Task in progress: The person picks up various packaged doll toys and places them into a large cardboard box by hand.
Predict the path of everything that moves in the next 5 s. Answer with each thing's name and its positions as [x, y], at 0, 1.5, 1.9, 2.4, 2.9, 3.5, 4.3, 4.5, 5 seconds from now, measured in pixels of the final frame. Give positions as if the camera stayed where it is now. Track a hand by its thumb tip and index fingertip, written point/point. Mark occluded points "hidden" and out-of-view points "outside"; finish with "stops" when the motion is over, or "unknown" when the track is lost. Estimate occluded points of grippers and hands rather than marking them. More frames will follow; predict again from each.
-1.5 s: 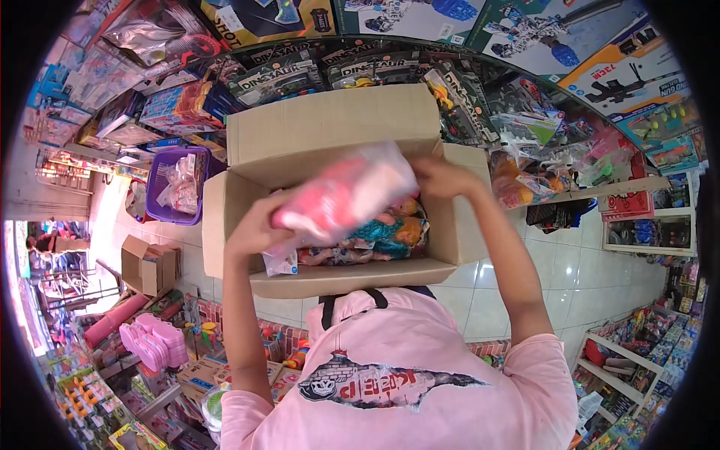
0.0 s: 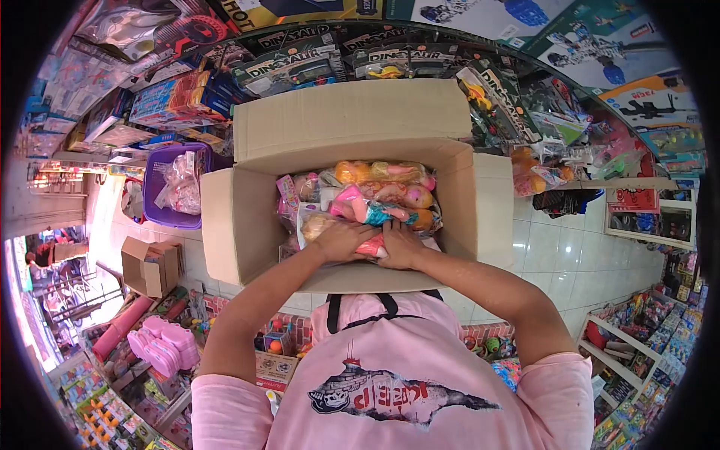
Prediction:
bagged doll in white top and floral skirt: [183, 171] [183, 171] [183, 171] [183, 171] [183, 171] [183, 171] [167, 171] [155, 175] [143, 179]
left hand: [369, 257]/[378, 230] [302, 354]/[300, 349] [281, 344]/[282, 346] [233, 336]/[236, 336] [176, 272]/[180, 275] [132, 194]/[133, 190] [149, 175]/[148, 164] [138, 178]/[143, 170] [128, 185]/[133, 176]
right hand: [384, 261]/[392, 225] [377, 326]/[384, 325] [331, 306]/[339, 308] [261, 270]/[267, 268] [280, 262]/[282, 266] [194, 211]/[198, 208] [160, 175]/[160, 182] [149, 184]/[158, 187] [183, 207]/[188, 181]

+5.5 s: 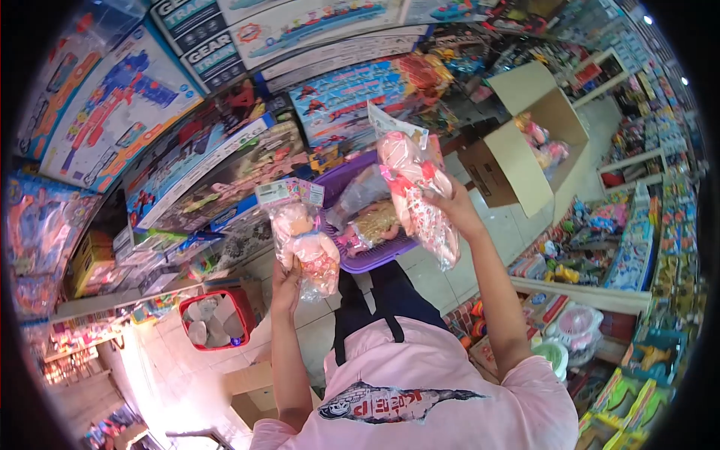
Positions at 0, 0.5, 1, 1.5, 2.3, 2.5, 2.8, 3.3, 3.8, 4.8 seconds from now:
bagged doll in white top and floral skirt: [304, 244] [385, 249] [487, 257] [537, 230] [543, 157] [537, 152] [528, 144] [515, 135] [519, 134] [539, 134]
bagged pink doll in red floral dress: [419, 193] [494, 262] [573, 290] [588, 282] [602, 186] [599, 149] [565, 102] [528, 115] [523, 118] [521, 120]
left hand: [298, 262]/[290, 245] [369, 260]/[377, 258] [499, 266]/[490, 248] [560, 241]/[545, 214] [562, 153]/[552, 148] [556, 146]/[545, 142] [547, 138]/[535, 133] [535, 133]/[527, 125] [540, 135]/[533, 123] [552, 130]/[549, 117]
right hand: [425, 198]/[425, 180] [500, 271]/[497, 257] [575, 295]/[574, 280] [590, 286]/[586, 273] [606, 190]/[600, 182] [605, 151]/[597, 143] [574, 111]/[574, 96] [545, 115]/[539, 107] [536, 121]/[530, 113] [547, 124]/[544, 119]

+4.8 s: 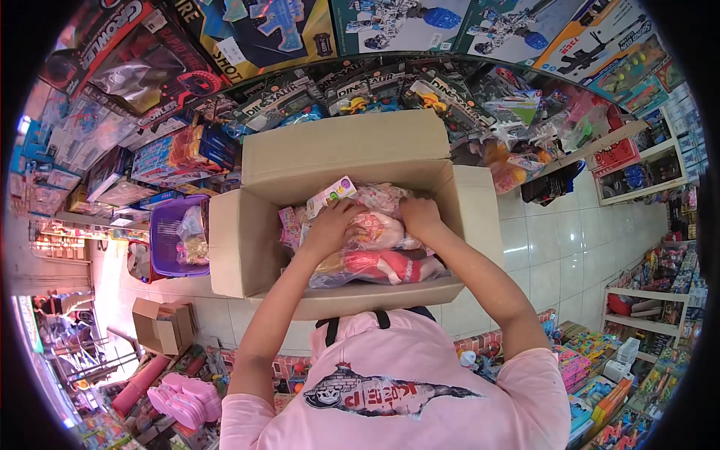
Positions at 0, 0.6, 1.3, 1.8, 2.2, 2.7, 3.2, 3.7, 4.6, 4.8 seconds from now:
left hand: [360, 232]/[364, 210] [365, 235]/[365, 212] [289, 325]/[291, 325] [277, 344]/[280, 344] [268, 380]/[270, 381] [269, 381]/[273, 383] [212, 343]/[217, 345] [174, 293]/[178, 293] [186, 257]/[189, 249] [185, 257]/[189, 248]
right hand: [408, 219]/[408, 208] [419, 214]/[416, 205] [436, 283]/[433, 280] [392, 330]/[394, 331] [332, 327]/[336, 324] [324, 332]/[333, 333] [250, 281]/[255, 281] [264, 276]/[268, 277] [191, 250]/[192, 239] [192, 247]/[193, 241]

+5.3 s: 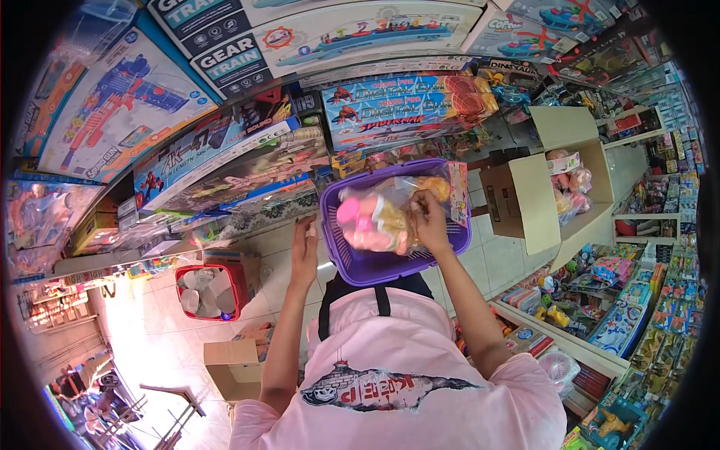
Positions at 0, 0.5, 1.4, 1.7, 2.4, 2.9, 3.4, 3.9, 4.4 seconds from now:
bagged doll in gold dress: [380, 223] [296, 224] [348, 309] [379, 351] [462, 397] [511, 386] [553, 348] [577, 328] [603, 294]
bagged doll in light blue dress: [411, 189] [400, 194] [395, 208] [384, 201] [437, 326] [497, 328] [546, 306] [573, 289] [596, 262]
left hand: [323, 233]/[316, 216] [300, 241]/[290, 225] [345, 328]/[338, 314] [380, 371]/[371, 356] [471, 407]/[459, 397] [519, 393]/[509, 387] [563, 354]/[551, 349] [587, 332]/[575, 331] [611, 297]/[601, 300]
right hand: [413, 205]/[414, 202] [364, 209]/[365, 200] [416, 203]/[417, 200] [443, 187]/[437, 187] [485, 329]/[473, 329] [530, 330]/[516, 334] [571, 291]/[556, 313] [591, 277]/[579, 294] [610, 254]/[602, 262]

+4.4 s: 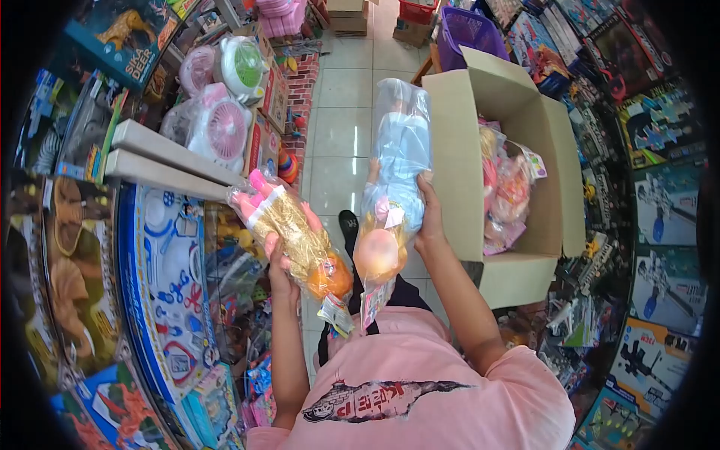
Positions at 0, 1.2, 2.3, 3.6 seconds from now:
bagged doll in gold dress: [292, 236] [436, 185] [446, 196] [528, 150]
bagged doll in light blue dress: [395, 182] [562, 108] [491, 149] [507, 150]
left hand: [280, 241]/[283, 226] [430, 192]/[413, 176] [447, 204]/[424, 190] [527, 168]/[521, 157]
right hand: [422, 176]/[404, 171] [568, 99]/[569, 98] [488, 141]/[491, 125] [524, 156]/[527, 144]

